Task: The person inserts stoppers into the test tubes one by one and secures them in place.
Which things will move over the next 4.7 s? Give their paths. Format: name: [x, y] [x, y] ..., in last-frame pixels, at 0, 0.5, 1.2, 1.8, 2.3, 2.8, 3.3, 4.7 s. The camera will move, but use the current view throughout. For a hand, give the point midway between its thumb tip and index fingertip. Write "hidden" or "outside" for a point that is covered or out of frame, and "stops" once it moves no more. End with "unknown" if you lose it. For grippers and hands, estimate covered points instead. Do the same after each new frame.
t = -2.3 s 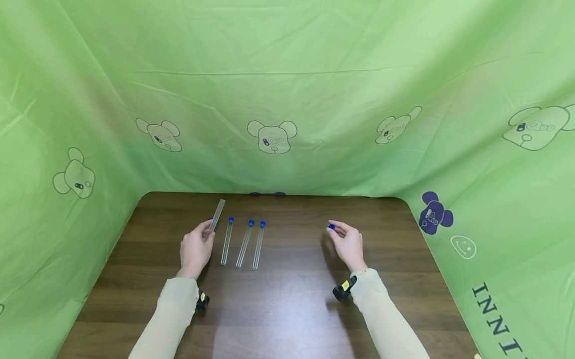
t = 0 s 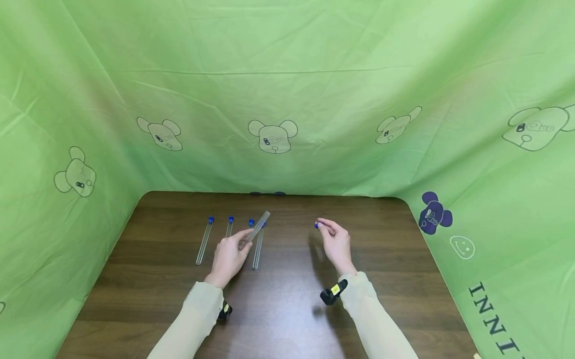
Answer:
clear glass test tube: [255, 230] [264, 234] [273, 241] [277, 243] [278, 244] stops
blue test tube stopper: [316, 225] [313, 224] [307, 221] [303, 223] stops
left hand: [268, 236] [275, 240] [284, 245] [288, 247] [290, 247] stops
right hand: [333, 221] [330, 220] [325, 219] [319, 219] [316, 221] [313, 221] stops

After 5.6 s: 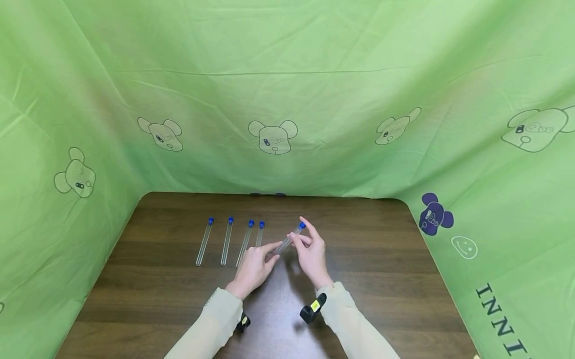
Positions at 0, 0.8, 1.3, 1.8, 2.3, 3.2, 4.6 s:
clear glass test tube: [283, 245] [283, 247] [283, 246] [277, 248] [266, 247] [241, 232] [196, 237]
blue test tube stopper: [302, 225] [302, 227] [302, 227] [294, 231] [283, 229] [250, 211] [201, 216]
left hand: [295, 249] [297, 249] [297, 249] [288, 252] [278, 253] [255, 239] [209, 243]
right hand: [310, 225] [312, 226] [312, 226] [305, 230] [302, 233] [316, 226] [334, 217]

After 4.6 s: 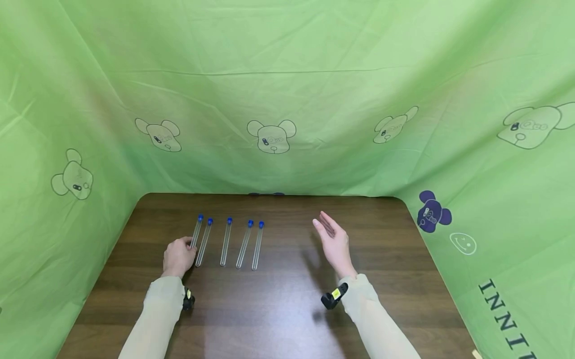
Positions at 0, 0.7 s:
right hand: [334, 216] [341, 207]

